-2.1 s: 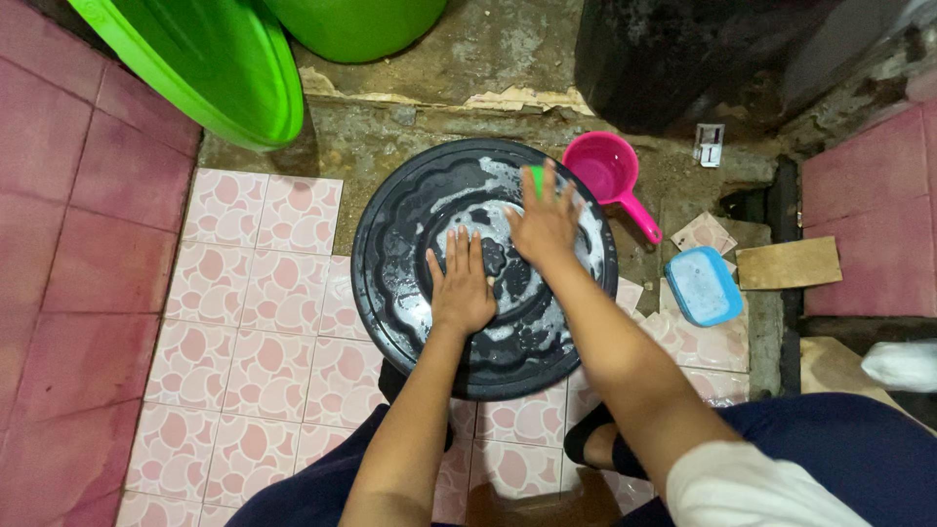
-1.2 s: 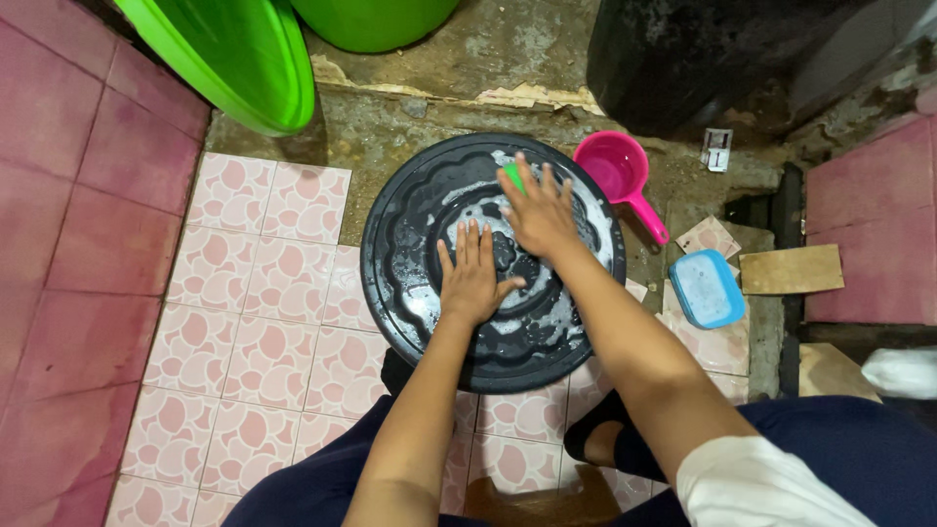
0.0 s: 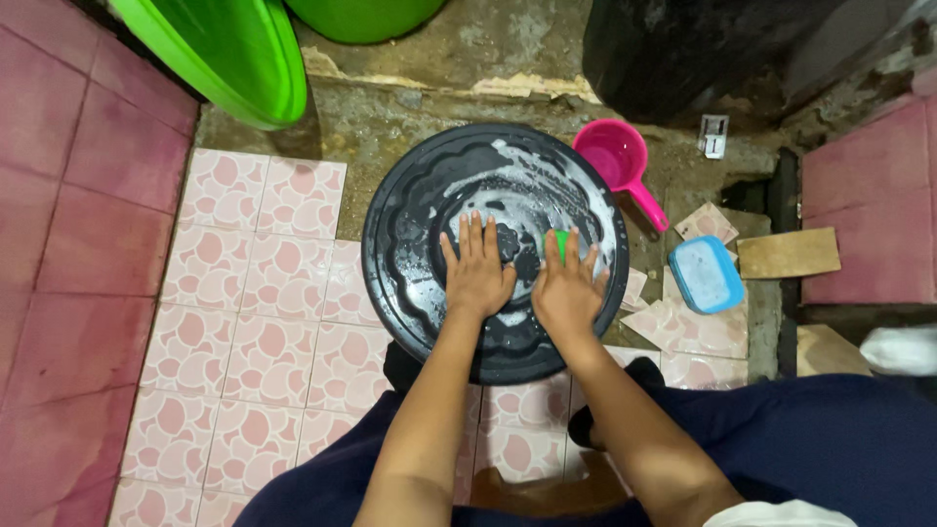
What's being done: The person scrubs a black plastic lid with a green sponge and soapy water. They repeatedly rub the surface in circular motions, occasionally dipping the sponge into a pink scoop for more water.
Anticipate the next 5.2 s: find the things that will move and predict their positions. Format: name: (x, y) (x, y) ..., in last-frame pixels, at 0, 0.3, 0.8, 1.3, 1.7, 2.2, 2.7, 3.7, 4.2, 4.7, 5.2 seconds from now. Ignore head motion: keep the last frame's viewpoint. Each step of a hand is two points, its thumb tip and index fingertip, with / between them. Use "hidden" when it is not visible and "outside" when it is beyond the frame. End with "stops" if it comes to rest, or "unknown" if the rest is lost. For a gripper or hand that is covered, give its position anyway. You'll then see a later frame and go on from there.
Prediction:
green scrubbing sponge: (562, 250) (595, 198) (559, 300) (570, 242) (555, 264) (536, 313) (565, 238) (555, 303) (581, 259) (600, 229) (569, 287)
right hand: (542, 270)/(549, 232) (574, 212)/(587, 176) (542, 323)/(544, 283) (538, 268)/(557, 224) (528, 287)/(542, 247) (513, 342)/(523, 297) (544, 259)/(550, 222) (544, 321)/(541, 290) (558, 279)/(569, 242) (571, 243)/(594, 207) (536, 311)/(558, 267)

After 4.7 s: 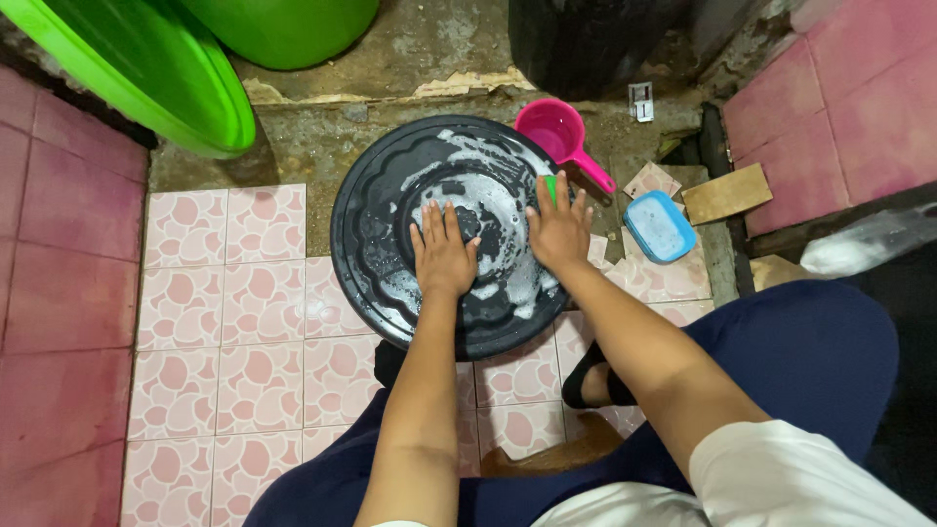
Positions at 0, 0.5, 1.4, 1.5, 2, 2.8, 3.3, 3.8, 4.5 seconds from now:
green scrubbing sponge: (550, 193) (533, 251) (541, 201) (528, 173) (541, 251) (532, 265) (553, 228) (564, 202) (547, 203)
right hand: (528, 211)/(542, 174) (506, 279)/(520, 235) (512, 228)/(526, 187) (503, 198)/(513, 158) (511, 279)/(529, 235) (498, 290)/(522, 244) (514, 249)/(546, 209) (523, 218)/(557, 185) (524, 229)/(534, 187)

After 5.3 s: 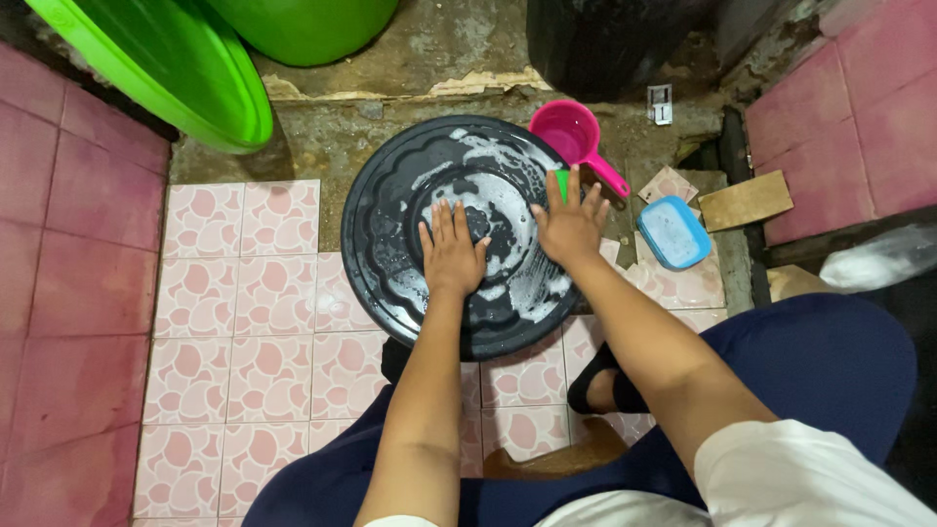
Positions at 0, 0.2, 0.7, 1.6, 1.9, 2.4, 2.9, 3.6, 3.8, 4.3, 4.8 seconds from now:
green scrubbing sponge: (564, 189) (547, 221) (561, 187) (559, 202) (524, 277) (553, 215) (569, 203) (563, 194) (545, 211) (549, 207) (517, 285)
right hand: (533, 207)/(552, 170) (520, 253)/(534, 208) (533, 208)/(550, 170) (529, 225)/(547, 185) (499, 305)/(510, 261) (525, 241)/(542, 199) (540, 221)/(558, 184) (535, 214)/(548, 177) (523, 239)/(535, 196) (525, 230)/(537, 191) (503, 317)/(505, 272)

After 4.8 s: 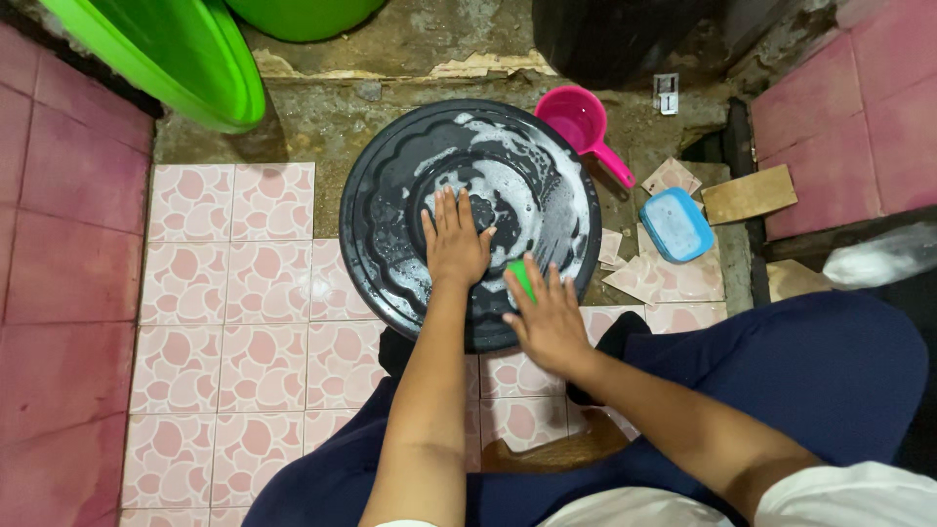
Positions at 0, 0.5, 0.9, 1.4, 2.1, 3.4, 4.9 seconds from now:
green scrubbing sponge: (523, 281) (542, 214) (525, 212) (508, 229) (513, 223) (493, 184) (493, 184)
right hand: (507, 313)/(510, 267) (518, 244)/(526, 200) (515, 232)/(511, 195) (490, 262)/(503, 216) (494, 259)/(502, 212) (582, 208)/(590, 168) (582, 228)/(597, 212)

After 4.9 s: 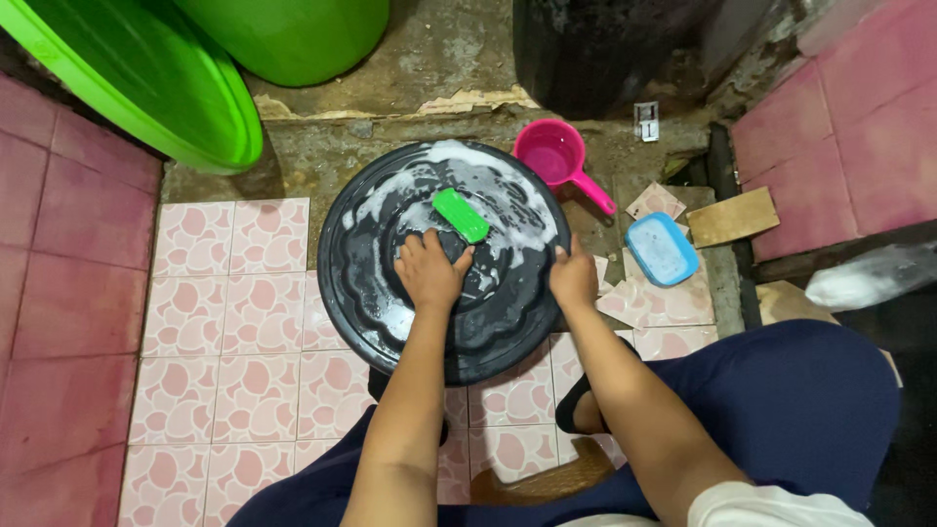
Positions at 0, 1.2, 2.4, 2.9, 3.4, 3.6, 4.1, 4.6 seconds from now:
round black plastic lid: (444, 261) (459, 237) (459, 237) (459, 237) (448, 261) stops
green scrubbing sponge: (460, 215) (621, 152) (649, 228) (677, 166) (535, 227) (516, 255) (511, 208) (506, 262)
left hand: (472, 250)/(432, 232) (488, 205)/(482, 195) (574, 218)/(577, 214) (493, 189)/(493, 185) (449, 242)/(441, 225) (459, 245)/(432, 218) (474, 254)/(436, 222) (474, 253)/(438, 224)
right hand: (559, 248)/(574, 233) (621, 179)/(610, 141) (637, 255)/(649, 240) (672, 191)/(673, 168) (540, 243)/(532, 196) (508, 276)/(534, 229) (503, 222)/(513, 180) (498, 281)/(520, 238)

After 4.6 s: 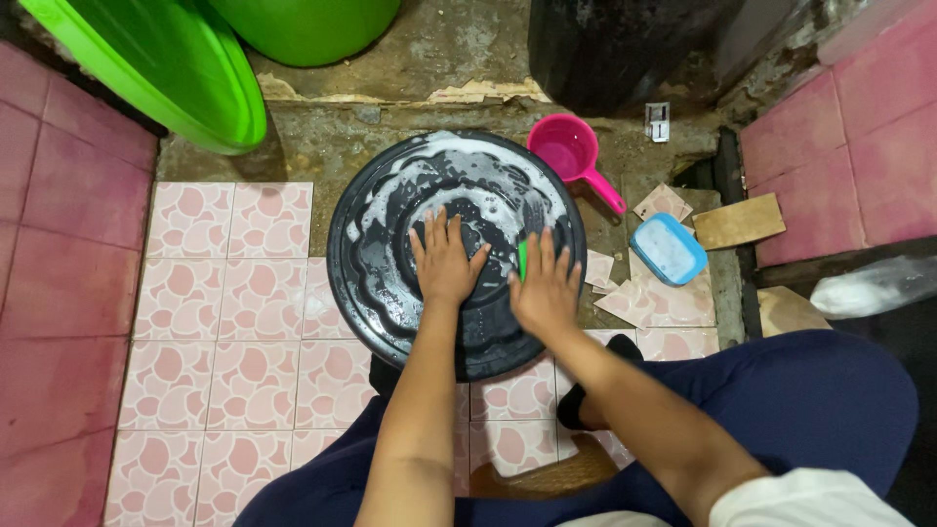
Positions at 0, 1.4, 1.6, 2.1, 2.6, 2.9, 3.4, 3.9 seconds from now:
green scrubbing sponge: (527, 259) (532, 267) (529, 215) (531, 246) (525, 183) (534, 264) (514, 179) (534, 252)
right hand: (512, 277)/(537, 235) (514, 284)/(541, 241) (513, 233)/(534, 191) (516, 268)/(536, 224) (509, 201)/(528, 158) (515, 278)/(544, 235) (501, 191)/(515, 152) (519, 271)/(539, 228)

